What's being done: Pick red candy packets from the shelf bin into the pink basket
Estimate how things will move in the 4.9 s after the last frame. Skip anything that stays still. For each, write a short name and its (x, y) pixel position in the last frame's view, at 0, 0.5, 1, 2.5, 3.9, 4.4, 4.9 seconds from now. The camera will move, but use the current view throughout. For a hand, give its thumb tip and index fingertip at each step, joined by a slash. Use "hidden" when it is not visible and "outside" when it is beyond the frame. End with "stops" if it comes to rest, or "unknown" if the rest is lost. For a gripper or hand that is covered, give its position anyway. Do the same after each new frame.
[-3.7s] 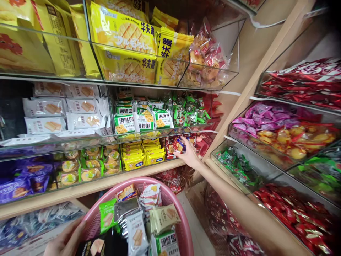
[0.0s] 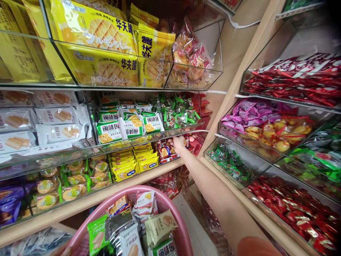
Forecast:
pink plastic basket: hidden hidden (133, 250) outside (130, 247) (132, 246) (131, 249)
red and blue snack packet: hidden (171, 147) (168, 177) outside hidden hidden hidden
right hand: (171, 131)/(171, 131) (174, 144)/(177, 145) (173, 176)/(173, 173) outside (161, 143)/(161, 143) (166, 139)/(167, 140) (175, 139)/(177, 142)

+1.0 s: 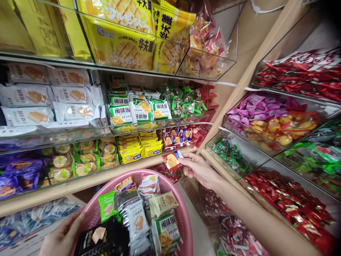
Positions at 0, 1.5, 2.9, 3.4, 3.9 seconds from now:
pink plastic basket: (136, 220) (131, 249) (134, 218) stops
red and blue snack packet: (173, 160) outside hidden hidden hidden
right hand: (178, 160)/(177, 158) outside (166, 131)/(166, 131) (171, 127)/(171, 129) (180, 129)/(182, 131)

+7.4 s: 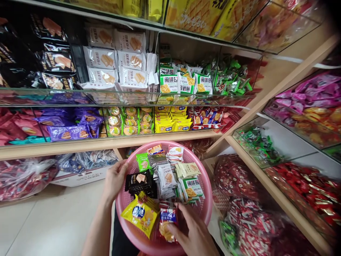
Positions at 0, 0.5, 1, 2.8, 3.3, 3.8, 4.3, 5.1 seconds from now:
pink plastic basket: (164, 199) (164, 196) (161, 182) hidden hidden (163, 174) (164, 195) (164, 198)
red and blue snack packet: hidden hidden hidden hidden hidden hidden (201, 181) (165, 223)
right hand: (172, 224)/(173, 205) (171, 226)/(175, 197) (203, 171)/(204, 162) (222, 113)/(218, 108) (218, 114)/(217, 109) (224, 111)/(224, 110) (205, 183)/(206, 162) (168, 229)/(166, 205)

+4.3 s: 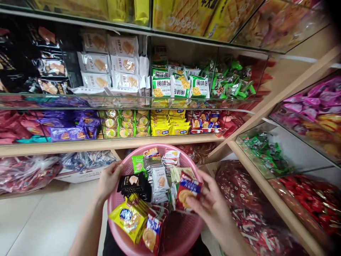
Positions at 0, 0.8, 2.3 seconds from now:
red and blue snack packet: (188, 192) (150, 232) (150, 237)
right hand: (191, 195)/(197, 171) (153, 239)/(153, 213) (201, 184)/(193, 180)

